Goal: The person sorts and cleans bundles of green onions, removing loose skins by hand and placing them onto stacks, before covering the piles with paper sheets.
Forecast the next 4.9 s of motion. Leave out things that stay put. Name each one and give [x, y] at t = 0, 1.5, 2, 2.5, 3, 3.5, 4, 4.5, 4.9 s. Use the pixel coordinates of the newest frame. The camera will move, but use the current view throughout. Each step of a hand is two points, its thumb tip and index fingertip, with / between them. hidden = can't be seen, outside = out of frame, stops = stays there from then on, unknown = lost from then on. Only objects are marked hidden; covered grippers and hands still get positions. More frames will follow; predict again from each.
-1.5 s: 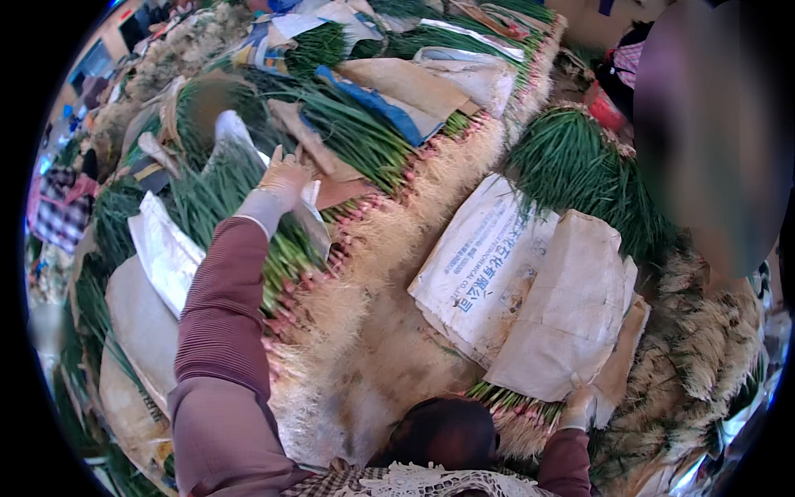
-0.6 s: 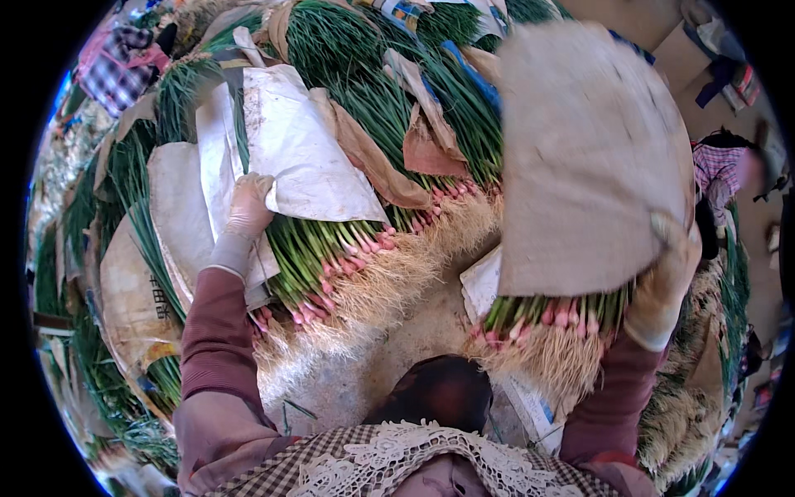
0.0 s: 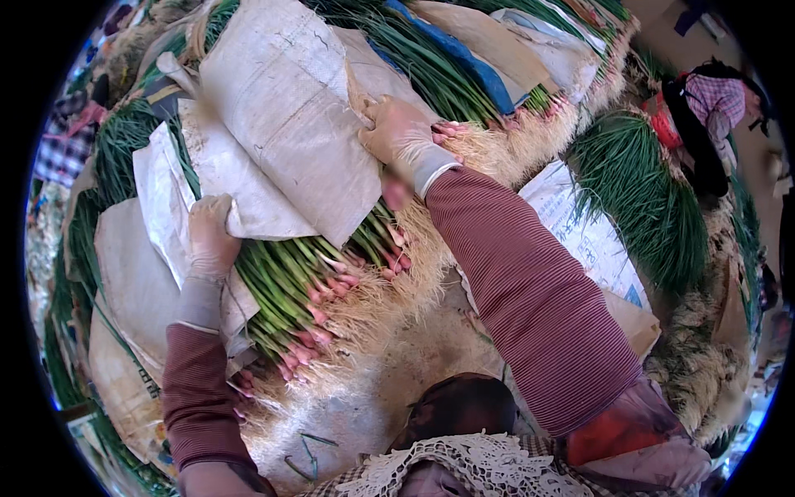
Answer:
green onion bundle wrapped in beige sack: [304, 137] [338, 124] stops
white sack wrapper: [242, 184] [204, 164] stops
brown sack with blue print: hidden hidden hidden hidden outside outside hidden outside [657, 480]
left hand: [232, 217]/[228, 199] [370, 113]/[377, 86] [360, 101]/[357, 75] [561, 114]/[555, 99] outside outside outside outside [682, 460]/[684, 456]
right hand: [367, 130]/[364, 119] [438, 341]/[442, 337] [601, 429]/[605, 419] outside outside outside unknown

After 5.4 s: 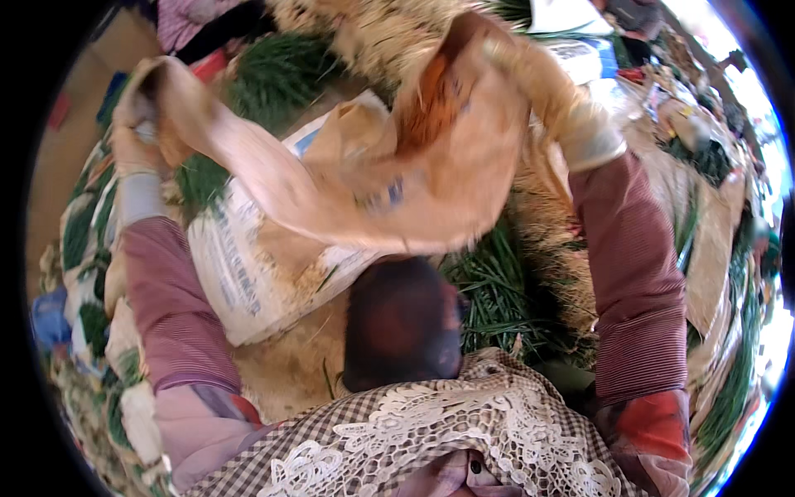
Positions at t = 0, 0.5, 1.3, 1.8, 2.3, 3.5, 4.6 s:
brown sack with blue print: [373, 186] [308, 181] [315, 217] [318, 201] [303, 220] stops
left hand: [130, 99]/[141, 84] [189, 303]/[188, 307] [227, 285]/[221, 289] [390, 131]/[384, 126] [392, 291]/[389, 289] [363, 352]/[358, 351] [387, 343]/[385, 339]
right hand: [488, 50]/[475, 47] [427, 145]/[450, 131] [472, 272]/[472, 266] [497, 307]/[493, 302] [493, 307]/[494, 302] [519, 357]/[513, 365] [519, 375]/[514, 372]

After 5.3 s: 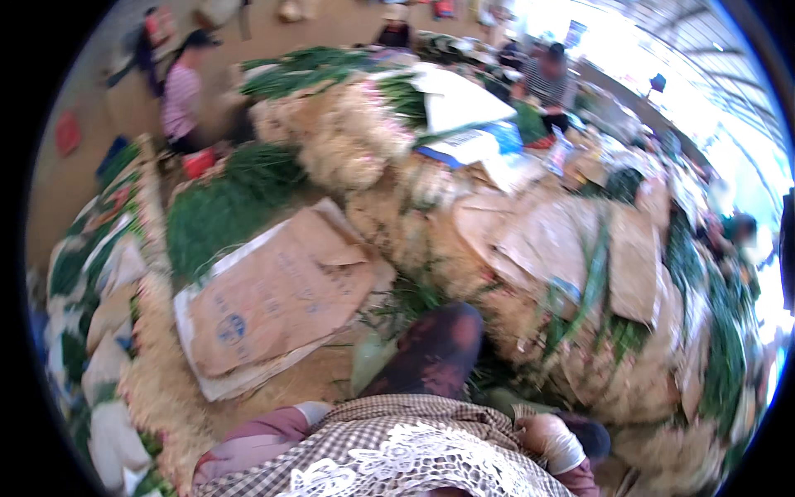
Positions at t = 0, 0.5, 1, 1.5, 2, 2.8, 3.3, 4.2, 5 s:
small bunch of green onions: [593, 280] [593, 280] [593, 280] [598, 274] [598, 249] stops
left hand: [337, 420]/[338, 419] [371, 370]/[371, 365] [312, 406]/[309, 404] [289, 355]/[283, 351] [388, 205]/[371, 173] unknown
right hand: [511, 436]/[511, 428] outside [639, 409]/[643, 400] [569, 307]/[580, 305] [451, 406]/[451, 395] [461, 400]/[463, 392] stops

